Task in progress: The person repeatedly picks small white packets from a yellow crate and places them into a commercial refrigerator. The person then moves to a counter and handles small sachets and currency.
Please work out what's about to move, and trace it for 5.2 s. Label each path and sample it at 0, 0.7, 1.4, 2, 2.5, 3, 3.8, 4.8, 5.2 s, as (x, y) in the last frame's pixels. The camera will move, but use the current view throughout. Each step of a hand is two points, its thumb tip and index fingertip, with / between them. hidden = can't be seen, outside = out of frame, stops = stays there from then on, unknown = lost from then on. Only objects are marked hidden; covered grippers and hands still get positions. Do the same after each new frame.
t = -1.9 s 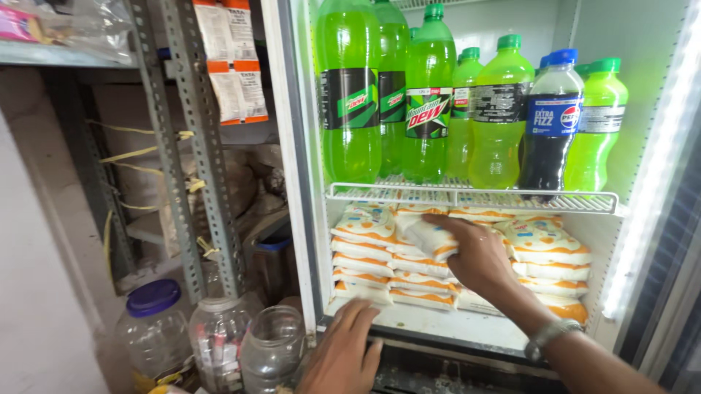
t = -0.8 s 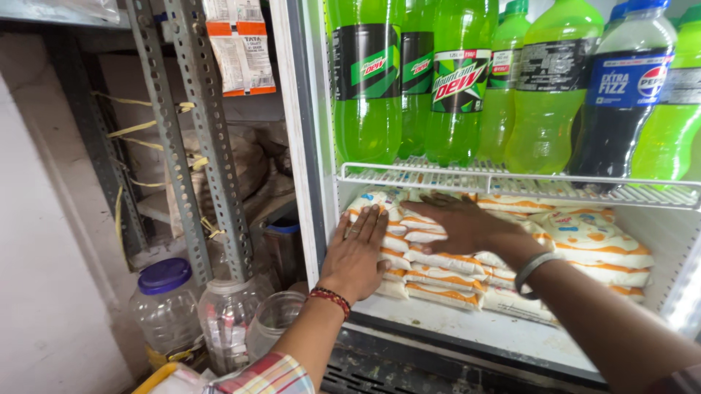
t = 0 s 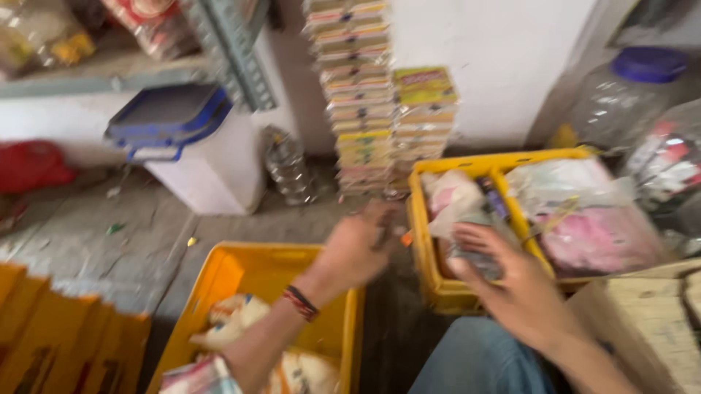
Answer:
white and orange milk packet: hidden (256, 297) (344, 320) (364, 299) (398, 267) outside hidden hidden hidden
left hand: (391, 240)/(393, 210) (249, 291)/(249, 290) (311, 287)/(336, 270) (359, 298)/(365, 293) (393, 258)/(397, 253) outside outside outside outside
right hand: (456, 263)/(458, 230) (315, 305)/(315, 284) (363, 275)/(329, 287) (362, 280)/(363, 276) (425, 285)/(463, 227) outside unknown

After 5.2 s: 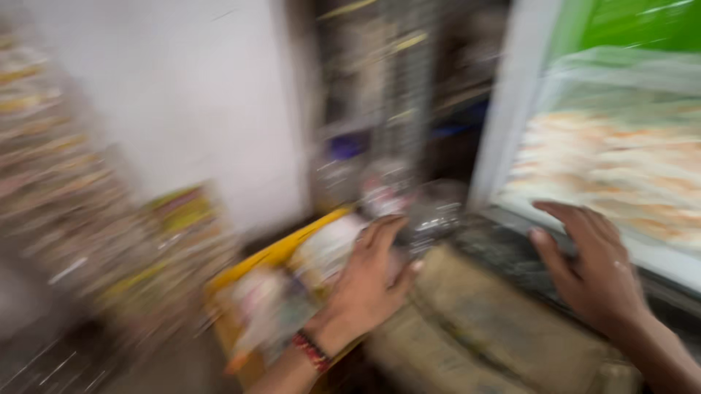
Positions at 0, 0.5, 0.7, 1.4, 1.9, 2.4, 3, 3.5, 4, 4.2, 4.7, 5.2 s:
white and orange milk packet: hidden outside outside outside (345, 322) outside outside outside outside outside outside hidden
left hand: (415, 266)/(401, 217) outside outside outside (318, 311)/(335, 300) (669, 256)/(662, 242) outside outside outside outside/(676, 207) (514, 127)/(505, 165) unknown
right hand: (543, 238)/(546, 210) outside outside outside (376, 342)/(340, 278) outside outside outside outside outside (474, 228)/(458, 194) unknown

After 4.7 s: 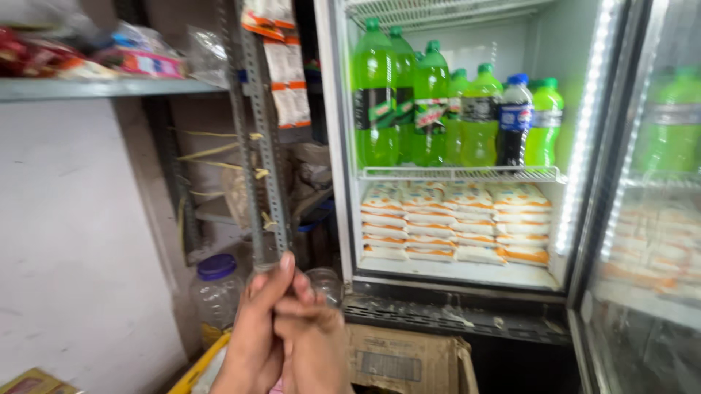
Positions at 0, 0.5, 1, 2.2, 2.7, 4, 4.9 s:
glass refrigerator door: (652, 219) (491, 183) (442, 144) (389, 241) stops
left hand: (284, 264)/(287, 284) (213, 191)/(238, 185) (315, 147)/(303, 122) (279, 152)/(308, 160) (231, 145)/(236, 152) unknown
right hand: (289, 324)/(273, 306) (96, 319)/(132, 235) (322, 164)/(305, 136) (289, 152)/(274, 135) (219, 175)/(190, 169) unknown

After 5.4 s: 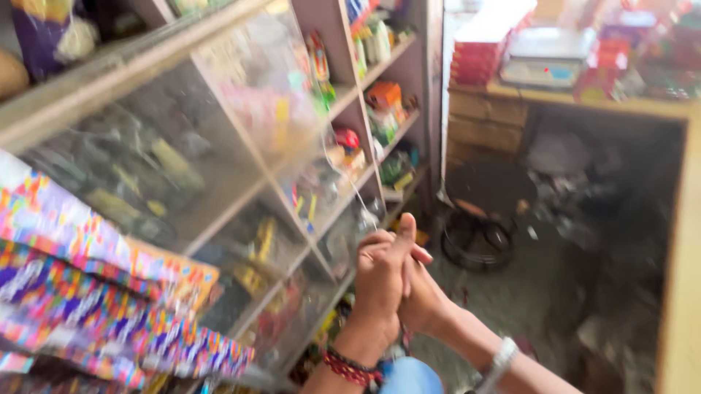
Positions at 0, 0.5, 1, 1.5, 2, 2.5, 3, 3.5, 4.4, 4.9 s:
white and pink sachet: hidden hidden hidden (336, 48) (385, 189) (615, 243) outside outside stops
left hand: (405, 220)/(399, 275) (385, 81)/(400, 88) (385, 67)/(381, 76) (366, 69)/(362, 75) (388, 186)/(387, 198) (634, 242)/(621, 261) outside outside outside outside
right hand: (375, 295)/(372, 265) (380, 131)/(360, 114) (376, 69)/(375, 68) (348, 31)/(342, 33) (376, 167)/(372, 178) (586, 248)/(576, 268) (585, 212)/(580, 233) (568, 217)/(565, 227) outside outside

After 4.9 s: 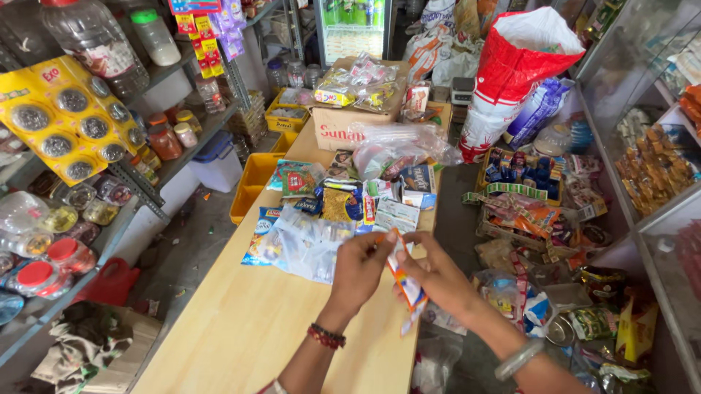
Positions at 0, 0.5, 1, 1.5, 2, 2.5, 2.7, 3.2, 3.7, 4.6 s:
strip of orange and blue sachets: (405, 279) (367, 277) (349, 292) (351, 294) (381, 319) (375, 312) (373, 285) (369, 303) (381, 335) (309, 335)
left hand: (391, 236)/(393, 248) (333, 220)/(345, 236) (301, 224)/(311, 232) (290, 230)/(301, 238) (359, 268)/(363, 272) (349, 257)/(362, 263) (361, 248)/(371, 256) (325, 244)/(336, 246) (365, 291)/(364, 287) (239, 300)/(248, 303)
right hand: (402, 258)/(397, 255) (376, 283)/(367, 285) (377, 329)/(369, 325) (394, 339)/(382, 334) (395, 330)/(379, 320) (385, 343)/(392, 304) (375, 319)/(375, 291) (377, 307)/(370, 309) (377, 299)/(374, 289) (330, 347)/(322, 347)

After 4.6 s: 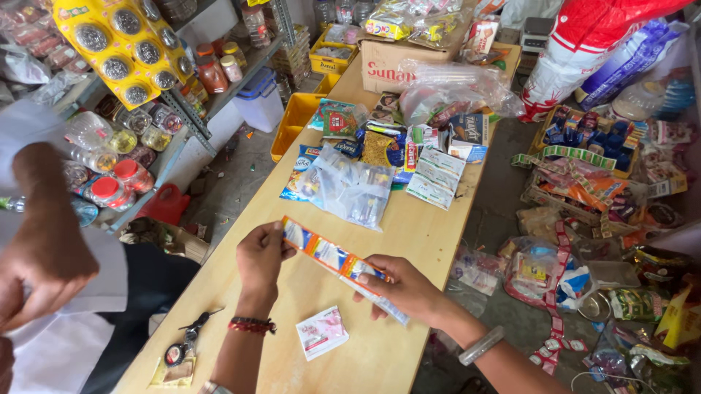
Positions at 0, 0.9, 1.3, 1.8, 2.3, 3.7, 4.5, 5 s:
strip of orange and blue sachets: (342, 264) (325, 276) stops
left hand: (278, 224)/(286, 228) (315, 292)/(303, 280) (430, 340)/(410, 308) (560, 246)/(560, 243) (557, 228)/(568, 242) (446, 322)/(474, 345) (562, 363)/(536, 314) (363, 232)/(330, 216)
right hand: (362, 277)/(353, 276) (429, 323)/(427, 311) (445, 346)/(443, 326) (521, 255)/(509, 246) (540, 253)/(531, 240) (454, 359)/(440, 354) (533, 323)/(515, 304) (573, 299)/(510, 283)

